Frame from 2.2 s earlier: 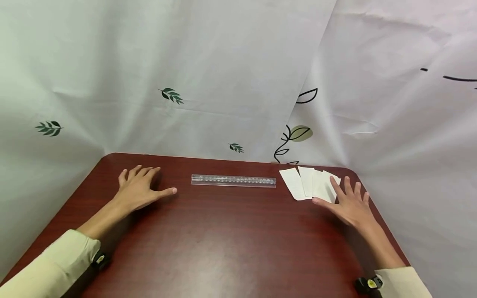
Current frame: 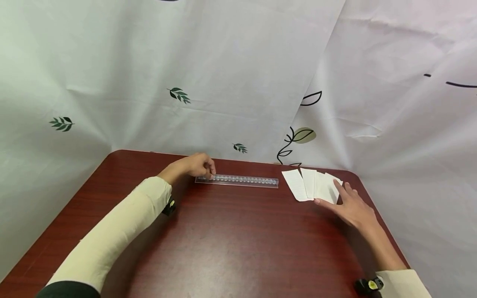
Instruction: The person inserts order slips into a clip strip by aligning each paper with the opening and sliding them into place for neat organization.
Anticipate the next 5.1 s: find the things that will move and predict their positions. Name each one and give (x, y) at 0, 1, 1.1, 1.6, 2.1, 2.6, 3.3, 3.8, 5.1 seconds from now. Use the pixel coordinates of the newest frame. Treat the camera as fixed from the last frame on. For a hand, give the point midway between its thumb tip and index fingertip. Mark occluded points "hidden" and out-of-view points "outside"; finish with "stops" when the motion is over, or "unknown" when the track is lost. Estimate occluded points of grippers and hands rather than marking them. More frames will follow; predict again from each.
right hand: (327, 191) (336, 196) (335, 195) (334, 191) (335, 193) (337, 195) (339, 191) (343, 185) (342, 183)

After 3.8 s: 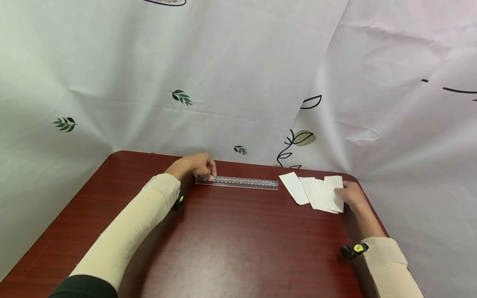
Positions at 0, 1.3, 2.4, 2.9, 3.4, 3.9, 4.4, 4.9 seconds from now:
white paper order slip: (334, 194) (333, 190) (322, 193) (319, 191) (314, 193) (307, 194) (298, 196) (292, 197)
right hand: (342, 188) (341, 185) (327, 186) (319, 185) (313, 186) (306, 188) (297, 191) (292, 191)

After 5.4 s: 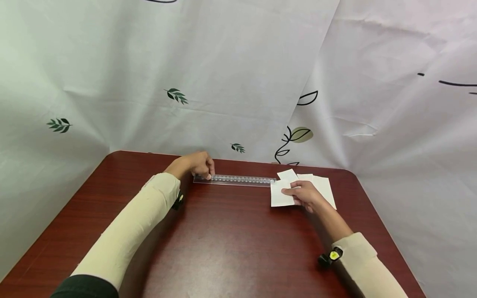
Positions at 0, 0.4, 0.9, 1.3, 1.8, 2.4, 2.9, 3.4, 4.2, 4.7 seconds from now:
white paper order slip: (282, 194) (277, 194) (276, 193) (276, 196) (276, 199) (276, 199) (275, 199) (271, 199) (263, 199) (258, 199)
right hand: (284, 190) (279, 193) (277, 193) (277, 192) (281, 192) (269, 196) (268, 196) (265, 197) (255, 195) (250, 196)

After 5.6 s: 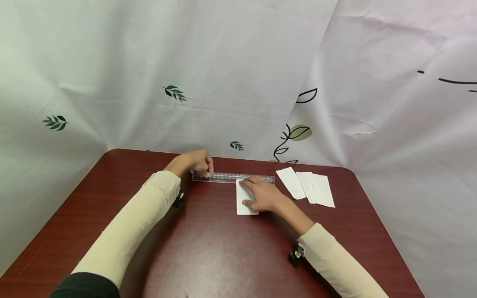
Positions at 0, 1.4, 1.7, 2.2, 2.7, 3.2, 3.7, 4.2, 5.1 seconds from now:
white paper order slip: (247, 197) (234, 197) (233, 197) (233, 196) (233, 196) (230, 196) (225, 196) (220, 195) (213, 195)
left hand: (205, 176) (204, 176) (204, 176) (203, 175) (197, 173) stops
right hand: (237, 193) (225, 192) (224, 192) (224, 192) (224, 192) (222, 194) (216, 193) (211, 193) (204, 193)

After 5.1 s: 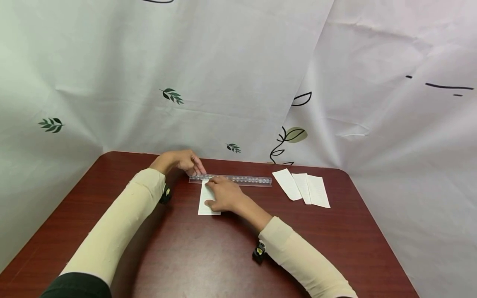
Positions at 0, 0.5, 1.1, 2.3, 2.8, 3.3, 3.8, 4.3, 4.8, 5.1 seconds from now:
white paper order slip: (210, 197) (209, 197) (202, 197) (196, 196) stops
right hand: (201, 195) (199, 195) (193, 195) (187, 194) (187, 193) (188, 193) (197, 192) (205, 192) (215, 192) (224, 192)

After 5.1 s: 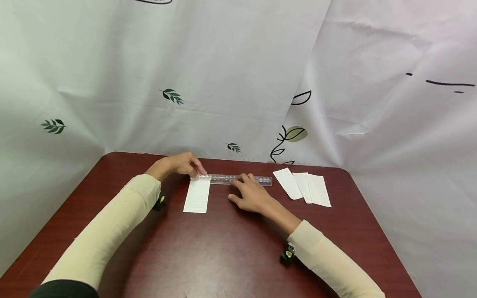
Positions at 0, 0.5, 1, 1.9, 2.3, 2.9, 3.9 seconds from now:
right hand: (224, 191) (235, 188) (244, 185) (260, 184) (267, 184) (279, 183) (301, 184)

